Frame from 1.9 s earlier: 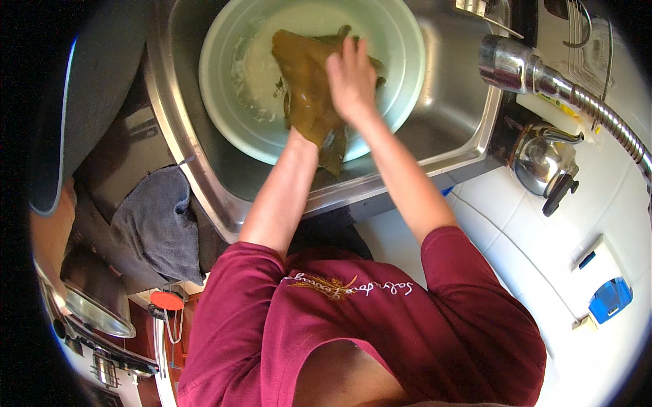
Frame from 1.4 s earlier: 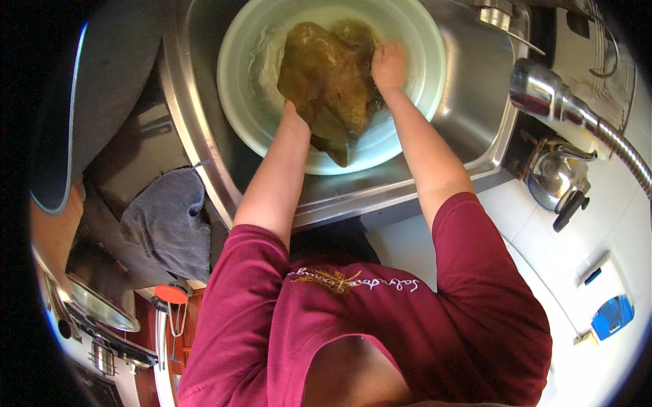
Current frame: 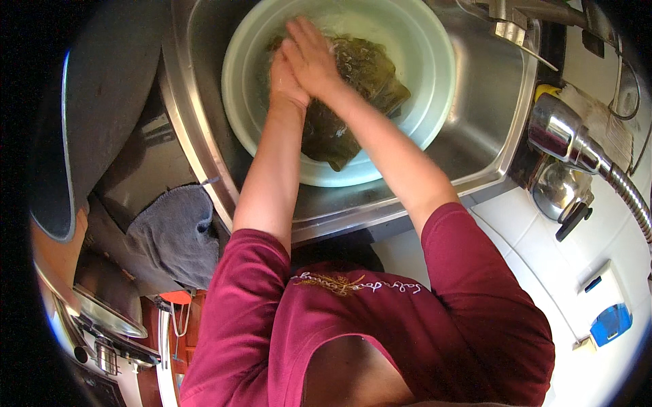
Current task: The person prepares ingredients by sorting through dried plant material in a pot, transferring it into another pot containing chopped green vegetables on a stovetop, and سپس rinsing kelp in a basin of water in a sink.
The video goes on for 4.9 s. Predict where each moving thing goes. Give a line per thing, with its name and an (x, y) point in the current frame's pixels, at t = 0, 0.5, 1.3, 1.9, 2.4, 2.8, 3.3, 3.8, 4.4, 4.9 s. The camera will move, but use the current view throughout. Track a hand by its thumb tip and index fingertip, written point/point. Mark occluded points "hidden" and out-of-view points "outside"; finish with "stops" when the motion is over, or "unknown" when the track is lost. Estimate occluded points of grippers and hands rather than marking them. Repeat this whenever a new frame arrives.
brown-green kelp sheet: (344, 90) (350, 85) (356, 88) (360, 100) (359, 98) (350, 96) (338, 95) (345, 98) (356, 101) (375, 107)
left hand: (280, 44)/(296, 32) (302, 69)/(318, 58) (320, 77)/(323, 63) (321, 79)/(337, 71) (312, 75)/(333, 67) (303, 74)/(322, 61) (301, 63)/(321, 56) (320, 77)/(333, 71) (377, 97)/(375, 87) (291, 101)/(300, 95)
right hand: (289, 47)/(293, 26) (305, 72)/(307, 48) (355, 84)/(348, 79) (310, 79)/(315, 60) (321, 75)/(325, 50) (298, 93)/(299, 67) (330, 73)/(330, 53) (300, 87)/(308, 65) (365, 100)/(351, 96) (440, 103)/(407, 82)

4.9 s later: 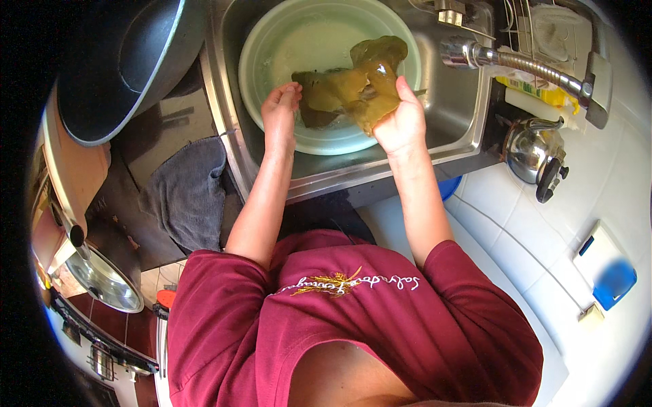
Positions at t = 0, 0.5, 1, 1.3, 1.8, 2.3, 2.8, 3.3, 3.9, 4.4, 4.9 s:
brown-green kelp sheet: (354, 86) (351, 66) (330, 64) (332, 63) (333, 63) (328, 68) (325, 76) (329, 71) (320, 77) (330, 68) (322, 74)
left hand: (289, 85)/(296, 83) (276, 66)/(314, 57) (319, 73)/(300, 82) (319, 76)/(304, 77) (325, 94)/(327, 83) (316, 78)/(326, 74) (324, 65)/(337, 55) (319, 71)/(333, 68) (316, 75)/(325, 67) (322, 62)/(333, 58) (323, 64)/(343, 63)
right hand: (401, 77)/(375, 65) (407, 68)/(385, 61) (356, 69)/(354, 72) (354, 68)/(349, 72) (354, 107)/(359, 76) (340, 109)/(342, 106) (345, 60)/(355, 44) (330, 65)/(339, 50) (316, 82)/(319, 64) (330, 67)/(344, 51) (330, 78)/(347, 73)

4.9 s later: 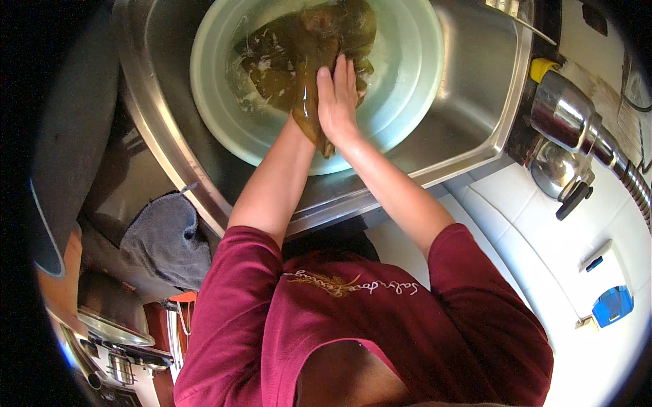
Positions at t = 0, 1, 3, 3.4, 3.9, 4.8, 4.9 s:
brown-green kelp sheet: (311, 63) (308, 50) (307, 64) (309, 58) (308, 72) (325, 57) (316, 52)
left hand: (312, 50)/(338, 46) (344, 76)/(338, 72) (295, 57)/(316, 44) (292, 55)/(310, 57) (313, 80)/(323, 60) (279, 53)/(293, 43) (262, 63)/(279, 52)
right hand: (322, 70)/(344, 58) (336, 69)/(336, 56) (315, 74)/(321, 52) (320, 84)/(326, 71) (306, 72)/(305, 54) (275, 60)/(272, 37) (277, 99)/(273, 67)

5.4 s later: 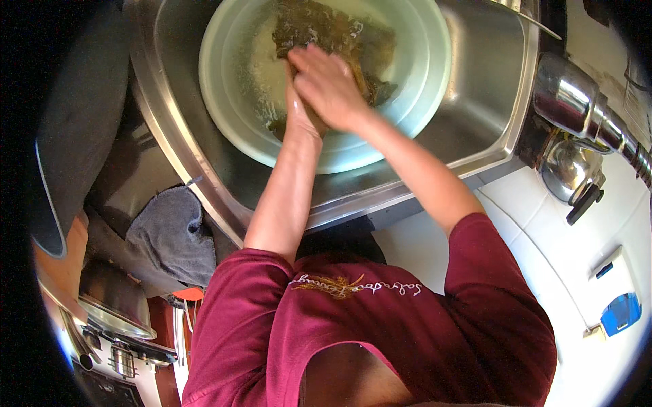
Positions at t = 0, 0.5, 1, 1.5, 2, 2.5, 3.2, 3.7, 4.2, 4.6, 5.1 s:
brown-green kelp sheet: (334, 51) (343, 44) (344, 45) (330, 53) (330, 75) (331, 73) (328, 68) (326, 59) (331, 54) (340, 41) (324, 76)
left hand: (288, 63)/(312, 53) (317, 72)/(326, 66) (338, 63)/(313, 48) (303, 51)/(323, 46) (332, 64)/(350, 60) (314, 71)/(332, 62) unknown
right hand: (299, 78)/(298, 54) (308, 82)/(327, 52) (321, 71)/(335, 73) (311, 104)/(327, 111) (330, 53)/(336, 35) (310, 67)/(318, 51) (338, 50)/(359, 35) (318, 69)/(335, 51) (290, 97)/(308, 52) (318, 79)/(325, 65) (290, 109)/(280, 81)

